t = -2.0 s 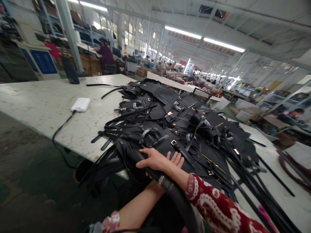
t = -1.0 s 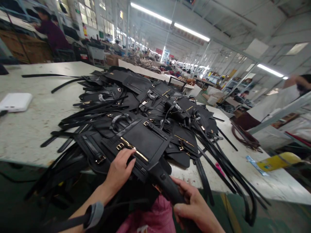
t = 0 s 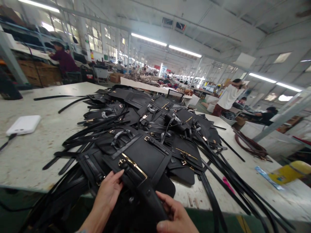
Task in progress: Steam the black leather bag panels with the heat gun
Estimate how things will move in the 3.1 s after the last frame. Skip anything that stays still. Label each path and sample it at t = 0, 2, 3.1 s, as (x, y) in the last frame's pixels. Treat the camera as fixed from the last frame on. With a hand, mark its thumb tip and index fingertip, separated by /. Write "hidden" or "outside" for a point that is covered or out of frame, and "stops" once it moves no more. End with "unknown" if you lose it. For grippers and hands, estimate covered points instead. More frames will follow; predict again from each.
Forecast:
black heat gun with hose: (155, 205) (183, 193) (150, 157)
black leather bag panel with gold zipper: (134, 165) (119, 158) (118, 173)
left hand: (125, 172)/(123, 167) (135, 172)/(144, 154) (138, 197)/(142, 169)
right hand: outside/(153, 195) (186, 208)/(182, 187) (143, 155)/(142, 145)

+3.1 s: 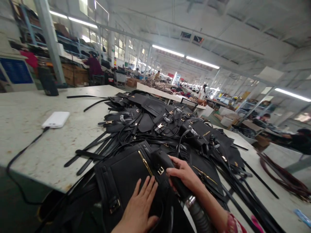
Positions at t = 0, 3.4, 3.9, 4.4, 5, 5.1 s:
black heat gun with hose: (173, 175) (104, 183) (104, 174) (161, 179) (161, 211) (161, 215)
black leather bag panel with gold zipper: (134, 184) hidden hidden (136, 163) (137, 180) (137, 180)
right hand: (167, 172)/(163, 157) (91, 193)/(96, 172) (101, 197)/(106, 166) (162, 202)/(161, 167) outside/(160, 193) outside/(160, 196)

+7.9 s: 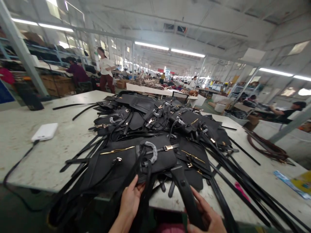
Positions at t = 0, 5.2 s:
black heat gun with hose: (187, 195) (125, 192)
black leather bag panel with gold zipper: (134, 165) (145, 176)
left hand: (140, 179)/(141, 176) (128, 186)/(125, 176)
right hand: (189, 222)/(189, 189) (124, 219)/(124, 180)

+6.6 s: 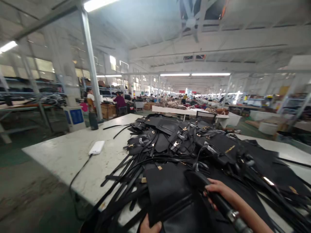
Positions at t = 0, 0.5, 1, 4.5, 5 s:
black heat gun with hose: (211, 193) (209, 203) hidden hidden (154, 229)
black leather bag panel with gold zipper: hidden (167, 205) (163, 213) (165, 200) (164, 202)
right hand: (207, 187)/(202, 185) (215, 212)/(205, 190) unknown

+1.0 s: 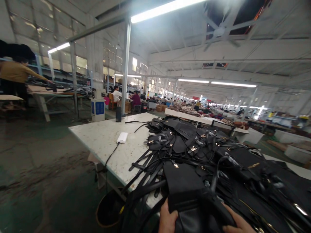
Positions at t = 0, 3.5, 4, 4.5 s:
black leather bag panel with gold zipper: (190, 201) (190, 191) (188, 193) (191, 190)
left hand: (177, 215)/(179, 197) (175, 202)/(178, 190) (168, 188)/(168, 188) (167, 191)/(169, 192)

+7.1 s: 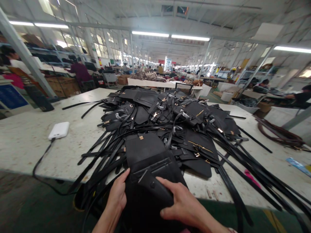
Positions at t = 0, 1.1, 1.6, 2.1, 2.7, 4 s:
black heat gun with hose: (159, 191) (171, 172) (171, 170) (171, 168) (172, 164) (163, 196)
black leather bag panel with gold zipper: (152, 172) hidden (144, 165) (149, 154) (145, 160) hidden
right hand: (166, 216)/(159, 178) (174, 186)/(169, 167) unknown

